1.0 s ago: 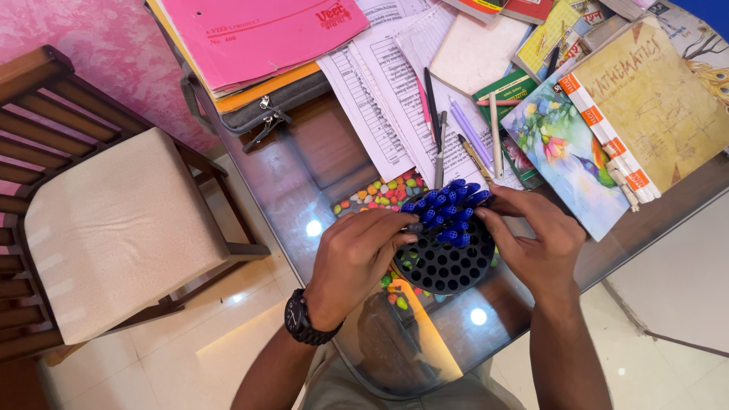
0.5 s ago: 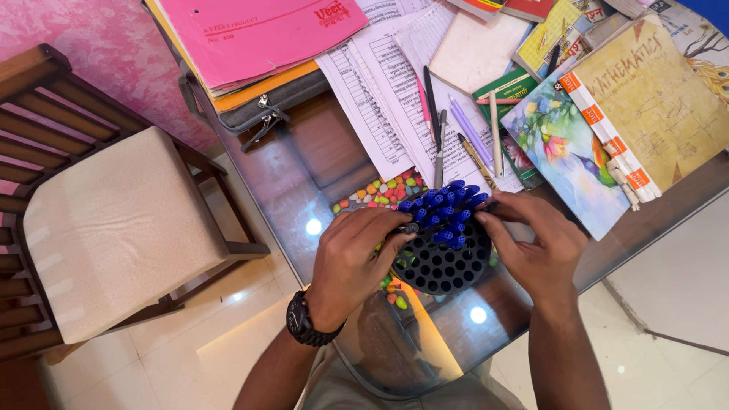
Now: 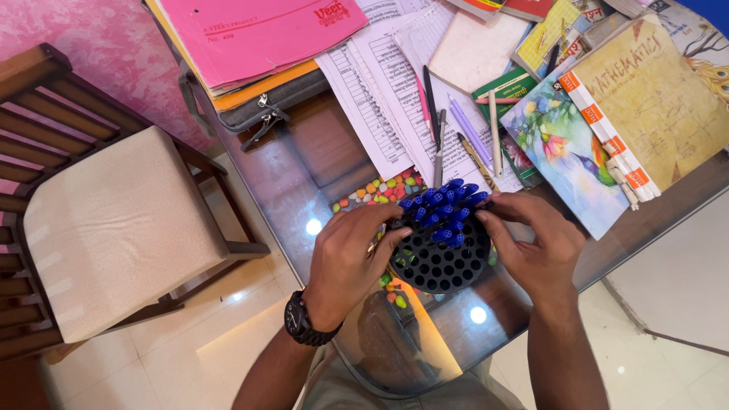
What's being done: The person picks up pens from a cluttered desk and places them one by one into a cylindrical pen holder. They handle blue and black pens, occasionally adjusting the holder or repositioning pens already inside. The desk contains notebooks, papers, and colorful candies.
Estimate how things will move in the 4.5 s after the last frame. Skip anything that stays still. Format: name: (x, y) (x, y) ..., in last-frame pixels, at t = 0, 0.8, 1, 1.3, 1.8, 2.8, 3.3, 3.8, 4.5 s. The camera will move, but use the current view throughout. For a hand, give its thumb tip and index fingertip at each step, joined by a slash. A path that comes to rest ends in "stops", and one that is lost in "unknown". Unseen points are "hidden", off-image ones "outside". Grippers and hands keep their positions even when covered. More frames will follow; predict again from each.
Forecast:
long slim black pen: (431, 104) (431, 104) (431, 104) (431, 104) (431, 104) (433, 92) (463, 102) (537, 104) (489, 236)
black pen with grey cap: (398, 224) hidden hidden hidden hidden (424, 210) stops
black pen: (482, 205) (484, 212) (485, 220) (489, 224) (499, 227) stops
left hand: (406, 230)/(395, 211) (406, 233)/(398, 225) (408, 229)/(400, 221) (395, 222)/(396, 227) (427, 210)/(414, 185) (420, 135)/(427, 107) (416, 145)/(427, 133) (434, 158)/(447, 151) (440, 160)/(454, 152)
right hand: (483, 210)/(499, 193) (482, 219)/(499, 204) (481, 224)/(501, 212) (481, 226)/(504, 214) (510, 219)/(527, 196) (434, 156)/(436, 126) (486, 124)/(490, 108) (579, 107)/(613, 99) (518, 252)/(571, 233)

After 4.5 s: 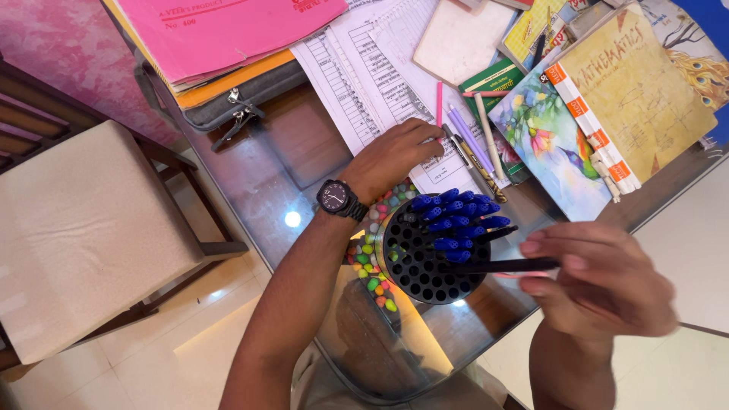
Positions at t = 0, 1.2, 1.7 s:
long slim black pen: (503, 266) (448, 271) (448, 272)
right hand: (523, 269)/(578, 249) (445, 289)/(466, 274) (447, 298)/(468, 277)

